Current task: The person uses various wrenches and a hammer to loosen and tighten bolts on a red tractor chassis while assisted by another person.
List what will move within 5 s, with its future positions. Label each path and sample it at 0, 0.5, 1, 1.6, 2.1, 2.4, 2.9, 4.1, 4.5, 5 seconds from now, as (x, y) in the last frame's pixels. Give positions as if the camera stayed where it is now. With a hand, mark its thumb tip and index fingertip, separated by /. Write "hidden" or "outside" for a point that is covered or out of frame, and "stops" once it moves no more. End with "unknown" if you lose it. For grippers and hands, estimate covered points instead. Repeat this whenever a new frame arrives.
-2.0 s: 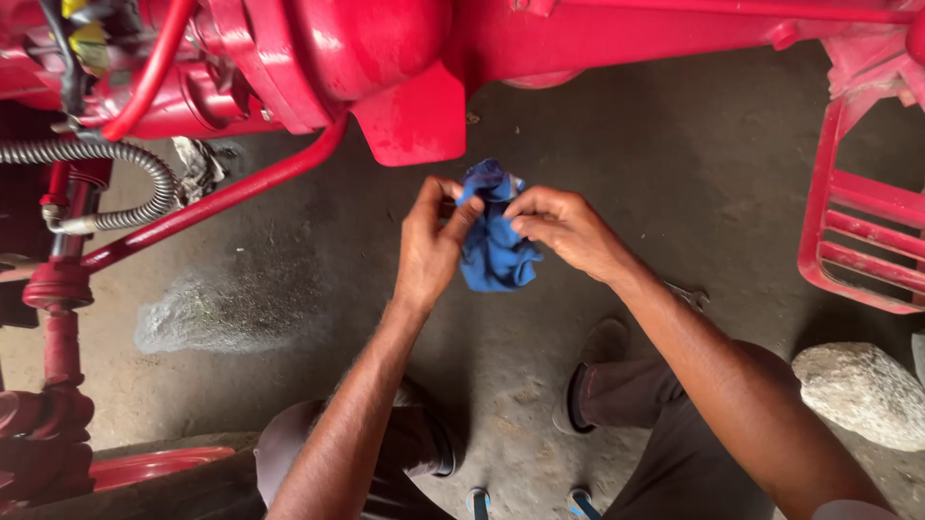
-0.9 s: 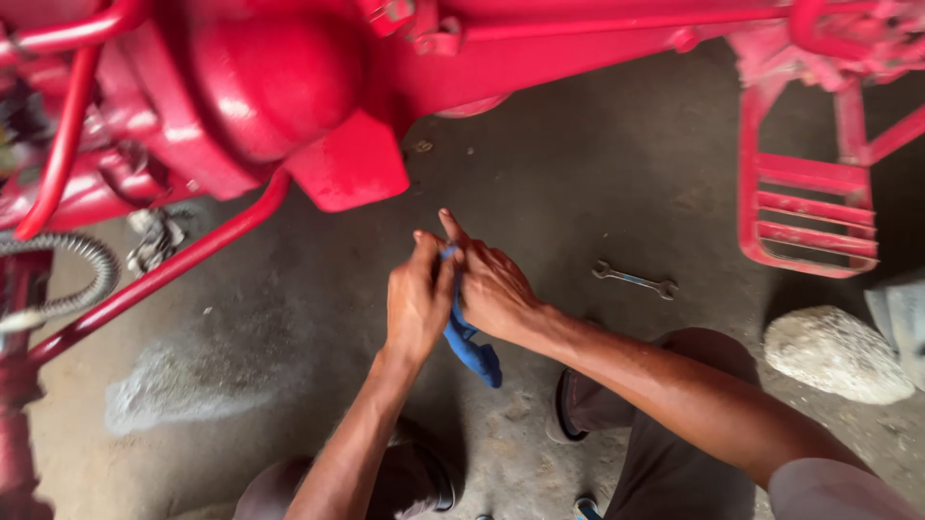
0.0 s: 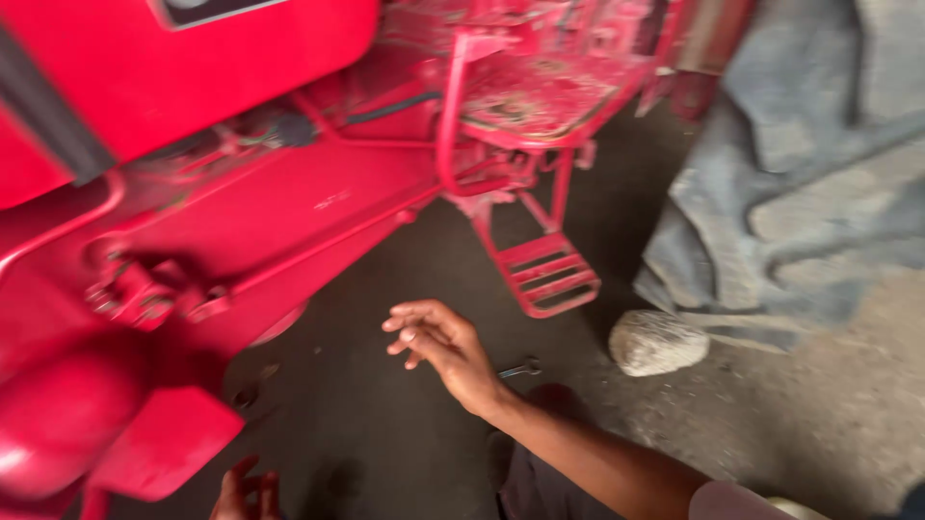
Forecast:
long socket wrench with sliding bar: hidden hidden hidden hidden outside outside (342, 486) (329, 394) (359, 469) (337, 484)
long double-ended ring spanner: hidden hidden hidden hidden outside outside (303, 489) outside (268, 479) (215, 507)
pair of small open-ended spanners: hidden hidden hidden hidden outside outside (333, 449) (331, 518) outside outside
left hand: (267, 472)/(250, 461) outside/(204, 513) outside unknown
right hand: (411, 335)/(399, 314) outside outside unknown

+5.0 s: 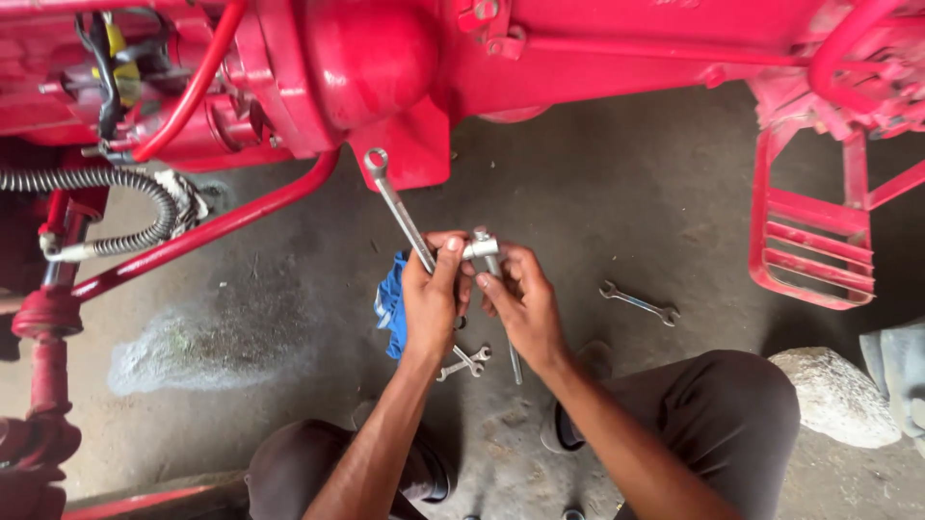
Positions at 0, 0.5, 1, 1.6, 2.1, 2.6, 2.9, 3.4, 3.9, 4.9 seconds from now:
long socket wrench with sliding bar: (499, 296) (511, 329) outside (575, 151) (539, 278) (504, 245) (511, 282) (497, 286) (466, 286) (602, 151)
long double-ended ring spanner: (415, 238) (405, 251) (408, 246) (411, 236) (420, 196) (493, 238) (473, 238) (496, 238) (528, 233) (703, 181)
left hand: (452, 240)/(465, 241) (441, 246)/(463, 248) (429, 232)/(454, 236) (424, 231)/(435, 205) (412, 171)/(446, 161) (483, 221)/(505, 222) (469, 226)/(486, 224) (461, 228)/(478, 225) (445, 194)/(461, 196) (447, 82)/(479, 89)
right hand: (483, 278)/(489, 255) (480, 268)/(474, 256) outside (550, 19)/(532, 36) (533, 173)/(517, 180) (497, 227)/(496, 191) (481, 252)/(479, 214) (496, 239)/(492, 224) (523, 226)/(520, 226) (705, 170)/(660, 168)

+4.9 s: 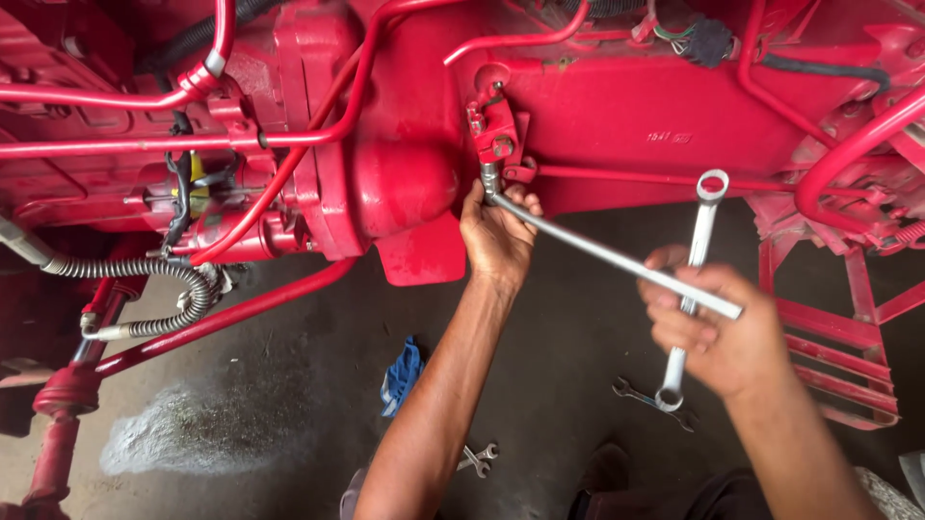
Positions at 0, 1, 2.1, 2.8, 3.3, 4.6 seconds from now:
long socket wrench with sliding bar: (607, 253) (574, 266) (562, 248) (537, 302) (539, 302) (523, 287)
long double-ended ring spanner: (691, 289) (641, 337) (634, 326) (583, 392) (588, 406) (590, 113)
left hand: (475, 183)/(502, 190) (473, 161)/(528, 161) (473, 162)/(522, 164) (476, 174)/(509, 175) (481, 174)/(517, 172) (514, 231)/(525, 244)
right hand: (697, 274)/(658, 270) (620, 305)/(572, 288) (612, 333)/(614, 325) (549, 367)/(532, 367) (555, 371)/(534, 372) (534, 119)/(508, 84)

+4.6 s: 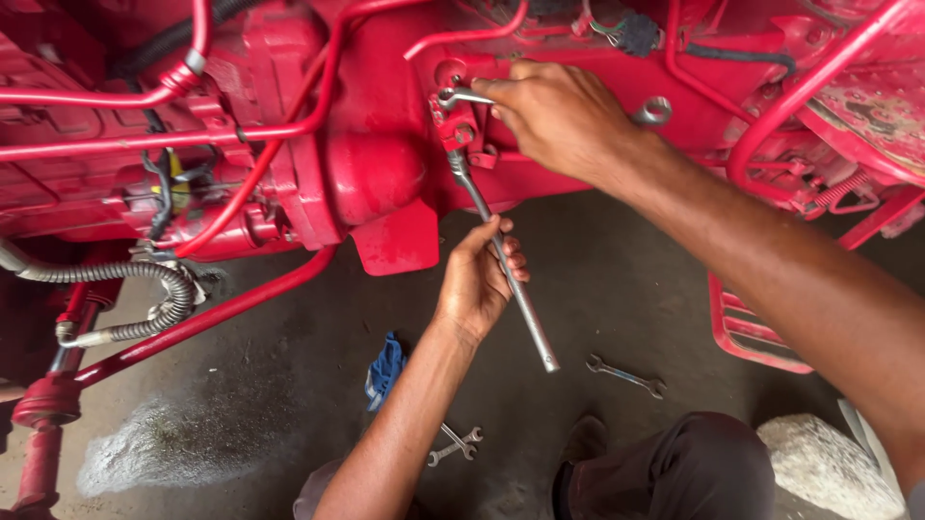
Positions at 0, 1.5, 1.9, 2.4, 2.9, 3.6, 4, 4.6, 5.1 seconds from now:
long socket wrench with sliding bar: (506, 267) (507, 270) (488, 255) (483, 255) (473, 256) (495, 255) (506, 274) stops
long double-ended ring spanner: (552, 104) (537, 94) (523, 91) (537, 87) (542, 76) (527, 50) (508, 71) (510, 76) (542, 65)
left hand: (494, 217)/(505, 228) (502, 223)/(505, 229) (480, 235)/(500, 257) (483, 256)/(502, 296) (473, 261)/(493, 302) (493, 249)/(525, 267) (466, 199)/(468, 197) (467, 190)/(466, 181) (472, 188)/(470, 178)
right hand: (504, 112)/(477, 82) (511, 126)/(443, 96) (561, 97)/(569, 90) (573, 92)/(580, 89) (577, 99)/(586, 92) (553, 31)/(530, 14) (488, 95)/(422, 91) (493, 88)/(433, 83) (492, 79)/(466, 54)

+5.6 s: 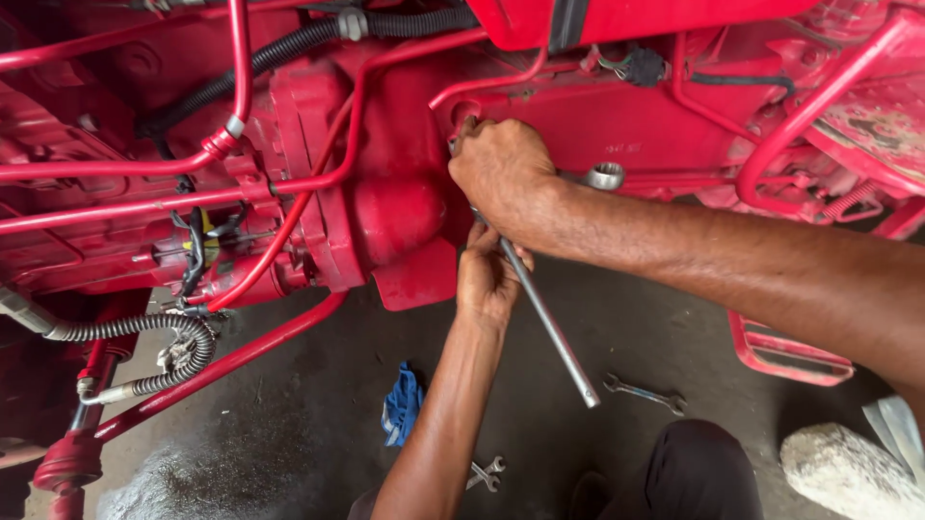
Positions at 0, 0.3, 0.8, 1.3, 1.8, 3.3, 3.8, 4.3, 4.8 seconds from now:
long double-ended ring spanner: (538, 162) (517, 174) (512, 194) (486, 192) (499, 195) (528, 108) (521, 104) (526, 173) (558, 177)
left hand: (493, 225)/(495, 208) (486, 218)/(501, 209) (483, 223)/(498, 210) (485, 226)/(498, 198) (479, 235)/(493, 215) (484, 227)/(484, 225) (484, 231)/(483, 227) (482, 230)/(483, 217) (484, 234)/(484, 230)
right hand: (500, 184)/(488, 153) (478, 187)/(478, 159) (477, 198)/(472, 133) (528, 267)/(490, 175) (521, 262)/(516, 231) (517, 132)/(452, 129) (513, 129)/(450, 107) (474, 187)/(471, 176) (494, 180)/(468, 143)

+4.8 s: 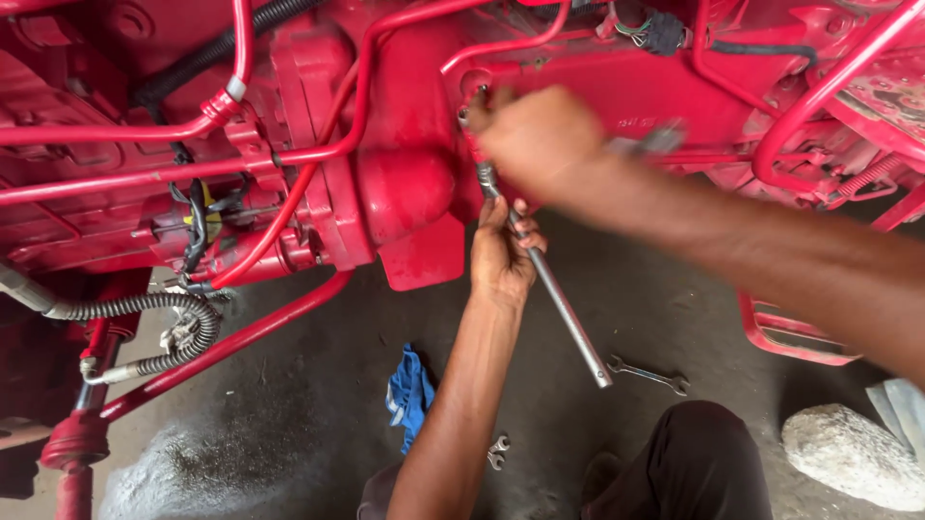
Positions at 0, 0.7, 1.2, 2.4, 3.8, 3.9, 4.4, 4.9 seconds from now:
long socket wrench with sliding bar: (546, 282) (534, 287) (527, 288) (530, 265) (549, 255) (553, 256) stops
long double-ended ring spanner: (578, 133) (586, 114) (589, 242) (578, 305) (591, 281) (576, 241) (578, 80) (581, 94)
left hand: (498, 198)/(498, 194) (493, 199)/(492, 193) (497, 204)/(496, 199) (491, 193)/(492, 188) (489, 182)/(491, 175) stops
right hand: (511, 138)/(484, 99) (541, 108)/(520, 72) (555, 219)/(541, 196) (543, 284)/(528, 252) (569, 287)/(559, 270) (567, 248)/(558, 246) (529, 102)/(468, 73) (527, 115)/(472, 85)

